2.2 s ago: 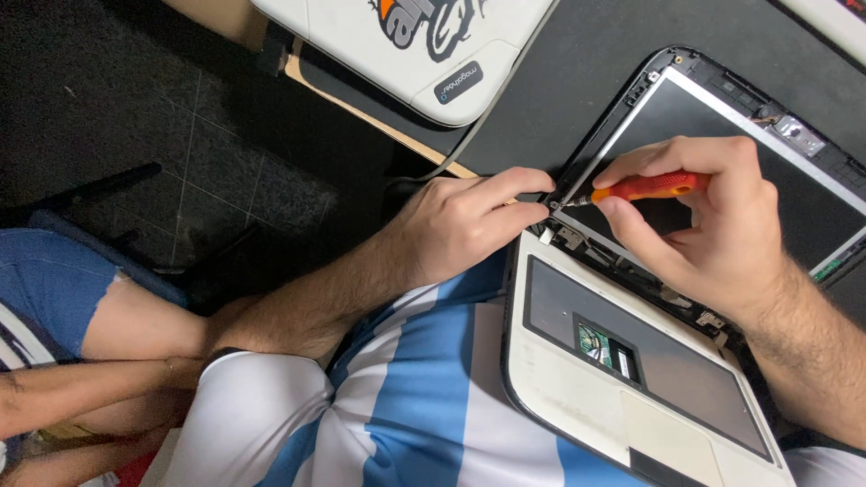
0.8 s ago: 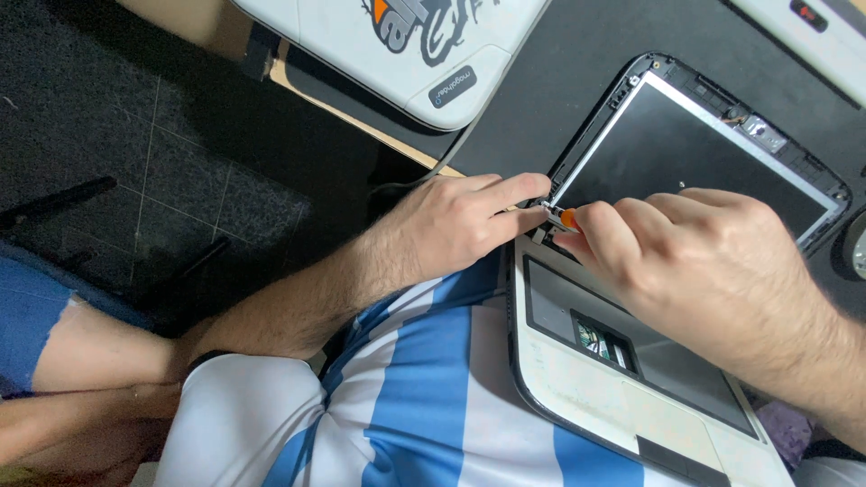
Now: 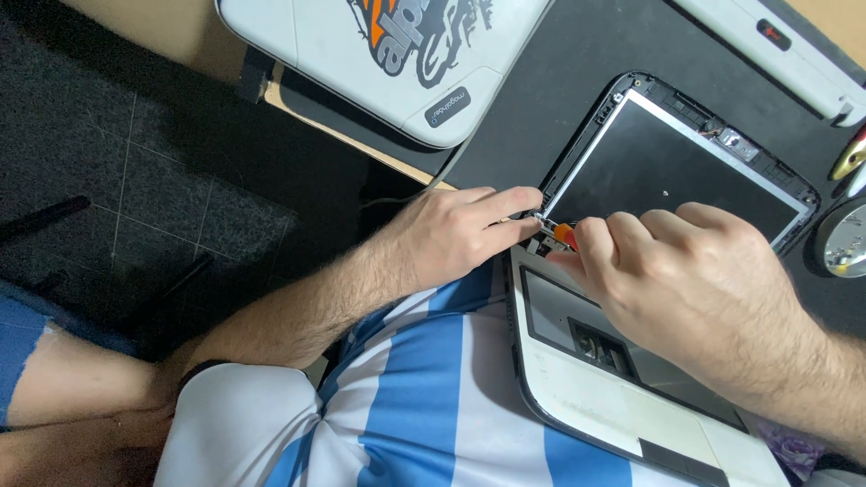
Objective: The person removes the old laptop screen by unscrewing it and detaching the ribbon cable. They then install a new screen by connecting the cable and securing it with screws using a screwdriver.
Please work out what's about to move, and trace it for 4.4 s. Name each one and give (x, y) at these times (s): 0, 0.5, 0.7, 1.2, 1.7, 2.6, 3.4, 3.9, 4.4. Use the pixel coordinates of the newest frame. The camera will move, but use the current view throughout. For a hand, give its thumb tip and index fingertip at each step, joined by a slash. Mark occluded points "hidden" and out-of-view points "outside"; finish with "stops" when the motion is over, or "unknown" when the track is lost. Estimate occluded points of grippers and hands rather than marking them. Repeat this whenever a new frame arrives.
red and orange screwdriver: (566, 235) (553, 224) (554, 225) (556, 228) (555, 227) (550, 226) (552, 223) (772, 252) (807, 251)
left hand: (532, 230)/(529, 223) (532, 229)/(539, 197) (531, 229)/(540, 198) (532, 229)/(531, 210) (531, 230)/(523, 216) (531, 228)/(526, 217) (533, 229)/(528, 214) (512, 222)/(544, 221) (574, 212)/(568, 213)
right hand: (547, 259)/(631, 274) (560, 242)/(573, 246) (578, 235)/(571, 239) (577, 233)/(607, 255) (560, 237)/(605, 253) (594, 226)/(595, 253) (620, 233)/(600, 251) (722, 250)/(742, 234) (798, 239)/(811, 242)

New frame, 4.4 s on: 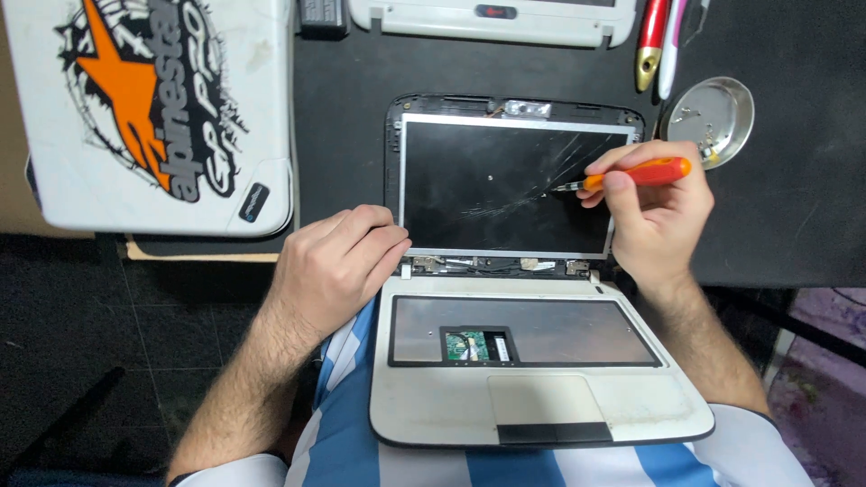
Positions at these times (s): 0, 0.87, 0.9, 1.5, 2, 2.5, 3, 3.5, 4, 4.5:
red and orange screwdriver: (628, 174) (706, 235) (706, 240) (691, 253) (688, 247) (693, 249) (688, 251) (654, 258) (639, 260) (635, 262)
small silver screw: (544, 195) (622, 242) (622, 245) (618, 252) (620, 250) (621, 250) (621, 248) (635, 252) hidden hidden
left hand: (405, 235)/(400, 238) (570, 249)/(565, 254) (578, 250)/(576, 254) (595, 249)/(606, 252) (597, 250)/(609, 253) (605, 254)/(610, 252) (596, 258)/(606, 254) (599, 254)/(608, 250) (589, 256)/(603, 250) (583, 256)/(603, 251)
right hand: (612, 168)/(629, 165) (670, 229)/(708, 224) (670, 232)/(707, 226) (650, 247)/(689, 242) (647, 240)/(685, 238) (650, 242)/(690, 241) (639, 243)/(681, 243) (654, 273)/(670, 276) (621, 273)/(692, 298) (634, 275)/(689, 299)

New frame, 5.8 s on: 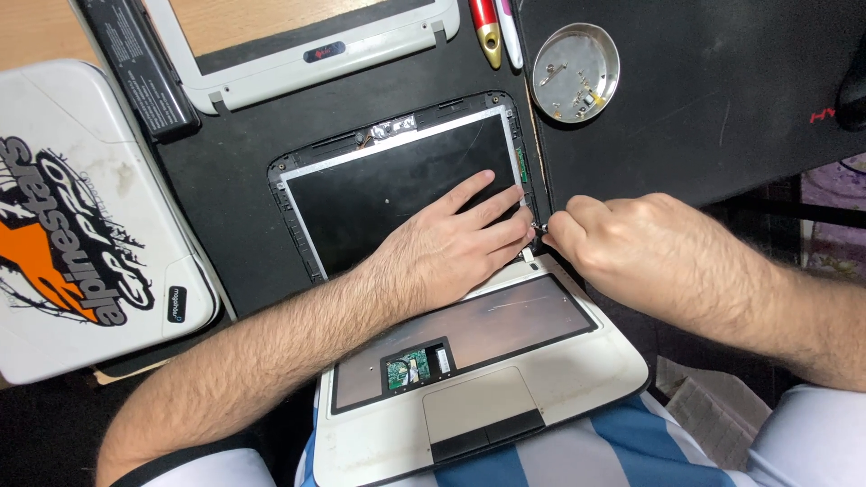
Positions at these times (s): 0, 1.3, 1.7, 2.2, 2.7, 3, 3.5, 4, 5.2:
red and orange screwdriver: (544, 229) (436, 167) (351, 151) (363, 156) (361, 167) (335, 143) (287, 115) (287, 117) (250, 174)
small silver screw: (387, 200) (390, 209) (327, 223) (338, 224) (341, 228) (315, 211) (285, 185) (284, 188) hidden
left hand: (504, 246)/(528, 232) (345, 231)/(328, 247) (350, 225)/(315, 218) (333, 222)/(314, 230) (342, 223)/(320, 233) (322, 223)/(293, 222) (283, 223)/(286, 218) (285, 223)/(286, 218) (287, 231)/(288, 230)
right hand: (589, 229)/(593, 249) (418, 173)/(429, 159) (335, 166)/(341, 150) (346, 168)/(354, 152) (344, 186)/(350, 166) (314, 153)/(324, 136) (268, 142)/(276, 118) (268, 146)/(275, 123) (257, 180)/(217, 170)

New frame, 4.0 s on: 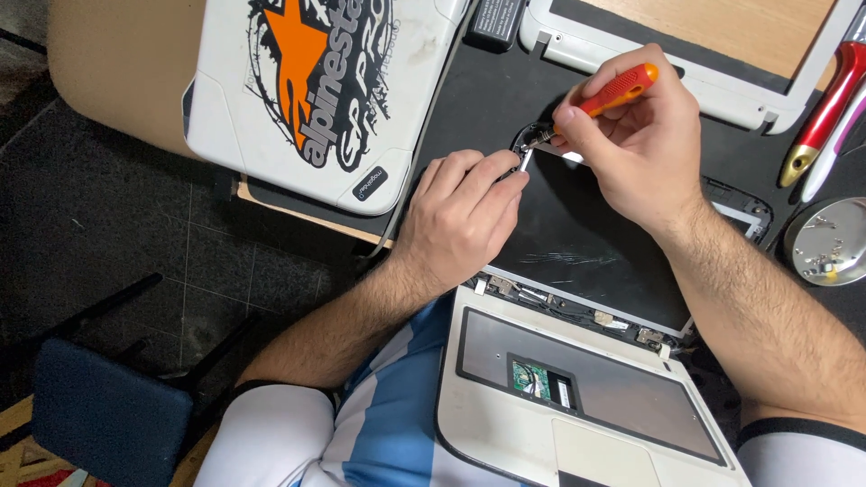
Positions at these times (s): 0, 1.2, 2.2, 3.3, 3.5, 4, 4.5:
red and orange screwdriver: (605, 99) (550, 127) (544, 130) (552, 129) (539, 136) (543, 128) (763, 271)
left hand: (514, 181)/(520, 178) (515, 189)/(512, 188) (522, 196)/(515, 181) (530, 203)/(518, 187) (531, 204)/(519, 183) (531, 202)/(523, 184) (553, 174)/(545, 162)
right hand: (558, 108)/(591, 96) (540, 134)/(534, 106) (533, 129)/(563, 110) (540, 133)/(569, 115) (536, 141)/(560, 122) (534, 135)/(554, 117) (743, 287)/(797, 256)

